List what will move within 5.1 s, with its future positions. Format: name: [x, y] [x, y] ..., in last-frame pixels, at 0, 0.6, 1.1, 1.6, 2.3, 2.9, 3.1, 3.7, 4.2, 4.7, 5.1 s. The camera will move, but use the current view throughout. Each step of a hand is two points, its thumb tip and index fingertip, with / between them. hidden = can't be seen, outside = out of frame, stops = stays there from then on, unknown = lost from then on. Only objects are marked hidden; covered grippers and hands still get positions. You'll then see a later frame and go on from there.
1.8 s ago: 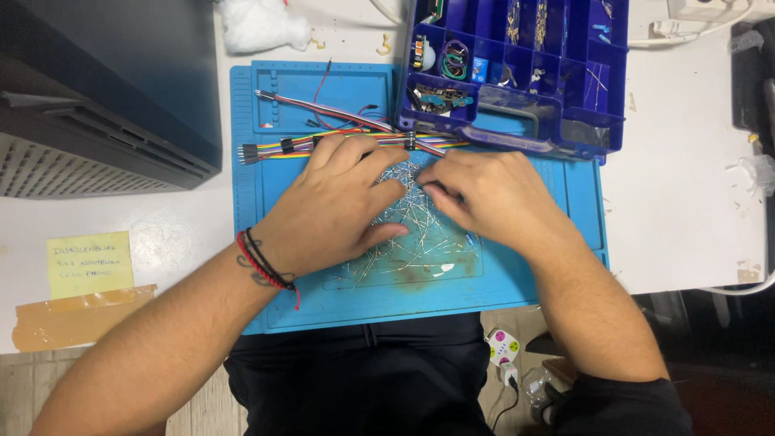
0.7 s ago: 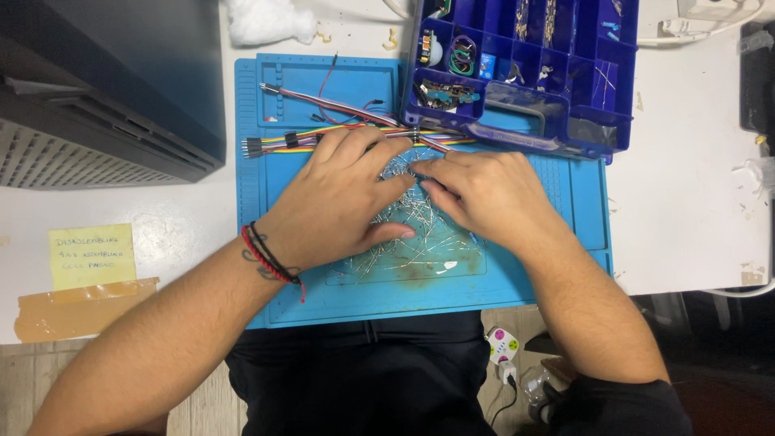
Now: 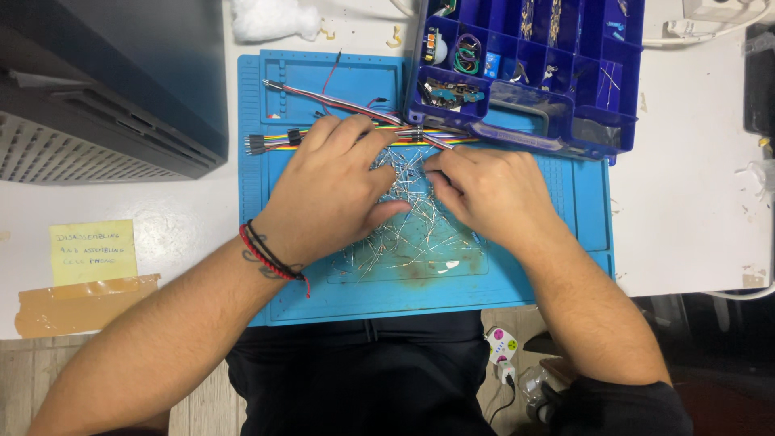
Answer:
small resistor: hidden hidden hidden hidden hidden hidden hidden hidden [416, 173] [562, 91] hidden
left hand: [406, 213]/[375, 183] [408, 213]/[380, 187] [411, 192]/[386, 195] [398, 168]/[388, 188] [405, 188]/[407, 179] [399, 184]/[390, 177] [403, 175]/[393, 175] [400, 171]/[391, 170] [401, 180]/[404, 180] [402, 170]/[418, 171] [403, 173]/[413, 169]
right hand: [435, 172]/[431, 170] [429, 176]/[423, 170] [429, 178]/[431, 176] [441, 169]/[432, 167] [425, 194]/[434, 196] [443, 179]/[446, 173] [437, 179]/[439, 179] [431, 184]/[429, 176] [428, 184]/[436, 174] [561, 92]/[573, 90] [552, 67]/[566, 39]

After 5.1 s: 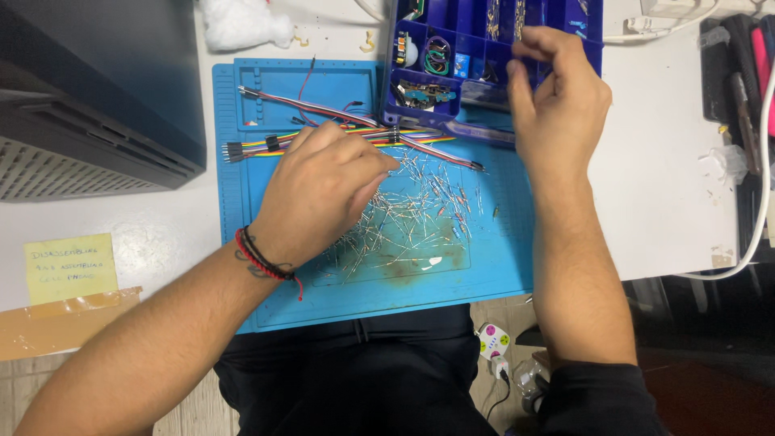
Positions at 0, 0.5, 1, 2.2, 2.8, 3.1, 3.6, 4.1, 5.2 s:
rainbow ribbon jumper cable: [368, 136] [368, 136] [368, 136] [368, 136] [368, 136] [368, 136] [368, 136] [368, 136] [345, 141]
small resistor: hidden hidden [385, 161] [391, 165] [509, 86] [570, 62] hidden hidden hidden
left hand: [382, 174]/[391, 170] [370, 162]/[388, 155] [375, 164]/[380, 153] [384, 171]/[381, 130] [390, 172]/[385, 127] [388, 172]/[385, 128] [389, 175]/[387, 145] [344, 169]/[333, 161] [340, 155]/[314, 98]
right hand: [518, 66]/[528, 40] [409, 183]/[406, 180] [406, 168]/[403, 169] [402, 164]/[400, 154] [513, 91]/[511, 85] [579, 65]/[576, 67] [579, 67]/[566, 53] [479, 124]/[472, 109] [396, 189]/[387, 183]

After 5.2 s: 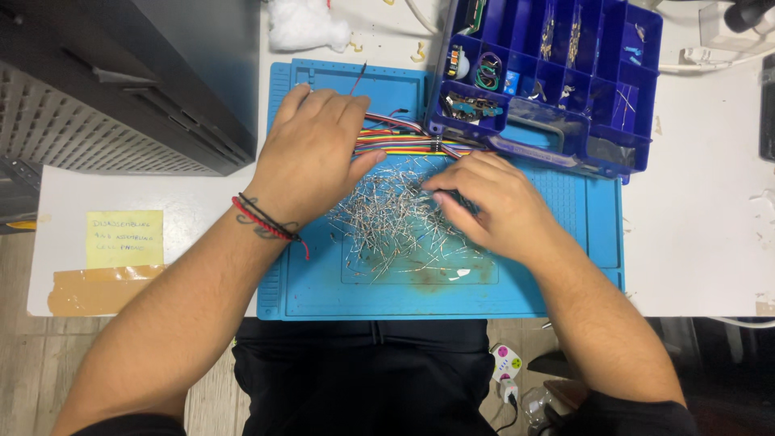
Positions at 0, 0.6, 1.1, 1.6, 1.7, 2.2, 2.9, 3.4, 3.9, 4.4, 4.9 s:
rainbow ribbon jumper cable: [390, 145] [391, 174] [390, 175] stops
red, white and grey ribbon jumper cable: [400, 125] [397, 158] stops
thin red and dark jumper wires with black tips: [356, 85] [385, 122] [402, 125] [396, 116] [396, 115] [393, 119] [389, 127] [397, 128] [383, 120] stops
short red wire: hidden hidden hidden hidden hidden hidden [423, 163] [435, 148] [450, 167] [437, 175] [434, 172]
left hand: [382, 159]/[364, 102] [375, 153]/[373, 133] [374, 140]/[402, 126] [382, 129]/[384, 120] [375, 123]/[380, 118] [370, 118]/[377, 91] [376, 124]/[395, 110] [372, 137]/[384, 132] [436, 207]/[442, 190] [434, 191]/[440, 182] [425, 172]/[429, 163]
right hand: [435, 196]/[427, 190] [445, 183]/[442, 174] [449, 177]/[447, 172] [447, 181]/[443, 176] [447, 181]/[444, 178] [437, 183]/[430, 149] [437, 187]/[423, 184] [460, 166]/[459, 164] [467, 163]/[469, 157] [443, 180]/[437, 178] [443, 183]/[437, 179]

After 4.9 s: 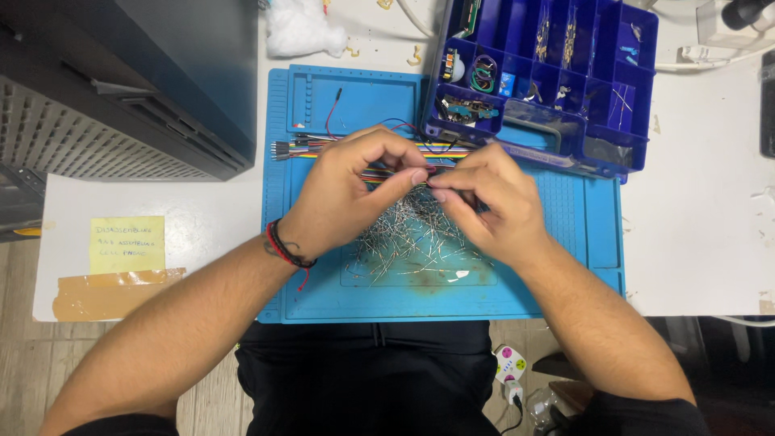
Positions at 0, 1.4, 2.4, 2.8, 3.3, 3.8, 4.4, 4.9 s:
short red wire: [430, 174] [438, 174] [432, 179] [438, 184] [438, 180] [553, 117] [485, 68] [486, 63]
left hand: [421, 175]/[424, 166] [425, 183]/[432, 172] [422, 175]/[419, 159] [427, 184]/[436, 178] [424, 179]/[438, 166] [429, 189]/[441, 162] [409, 159]/[410, 151] [395, 139]/[398, 131]
right hand: [439, 186]/[433, 181] [446, 173]/[453, 154] [433, 184]/[437, 176] [436, 190]/[441, 180] [444, 183]/[447, 178] [559, 123]/[567, 119] [493, 63]/[496, 42] [493, 89]/[482, 78]

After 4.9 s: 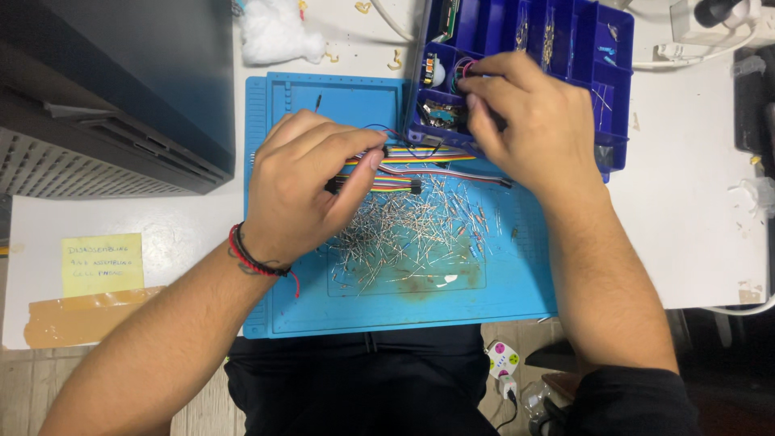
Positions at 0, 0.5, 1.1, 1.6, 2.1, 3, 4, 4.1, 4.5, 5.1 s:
left hand: [376, 150]/[379, 141] [377, 150]/[380, 144] [379, 153]/[382, 148] [383, 160]/[386, 152] [387, 162]/[389, 160] [390, 169]/[390, 167] [388, 165]/[388, 165] [385, 161]/[385, 161] [383, 160]/[381, 145] [359, 172]/[367, 167]
right hand: [475, 94]/[463, 83] [465, 104]/[457, 74] [465, 105]/[466, 67] [469, 96]/[459, 87] [467, 100]/[457, 89] [467, 97]/[457, 87] [462, 111]/[460, 88] [459, 108]/[459, 86] [453, 89]/[463, 90] [411, 361]/[390, 370]

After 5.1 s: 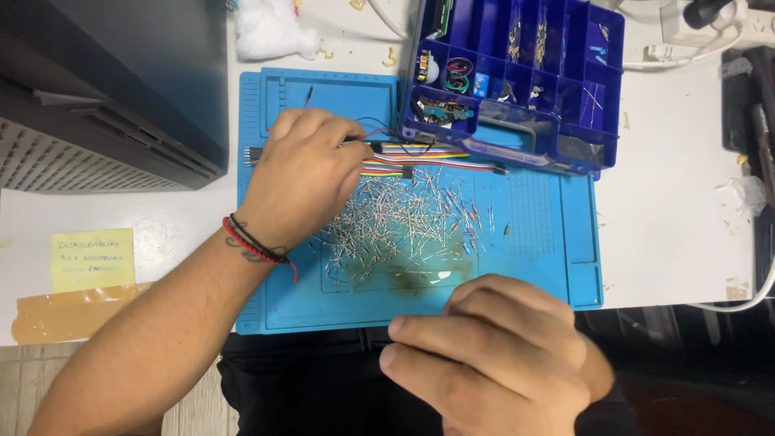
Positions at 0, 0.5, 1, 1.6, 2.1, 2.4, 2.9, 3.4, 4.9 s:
small resistor with long silver leads: hidden hidden hidden hidden [400, 171] [400, 173] [399, 182] [397, 182] [410, 193]
left hand: [354, 167]/[362, 162] [333, 144]/[359, 135] [339, 148]/[368, 139] [330, 127]/[360, 121] [402, 187]/[401, 169] [397, 176]/[393, 171] [396, 180]/[393, 183] [394, 181]/[390, 190] [400, 193]/[396, 192]
right hand: [403, 345]/[383, 356] [320, 375]/[328, 338] [353, 298]/[353, 242] [367, 218]/[372, 212] [408, 170]/[413, 167] [410, 175]/[420, 172] [408, 184]/[410, 174] [407, 184]/[411, 178] [423, 194]/[431, 191]

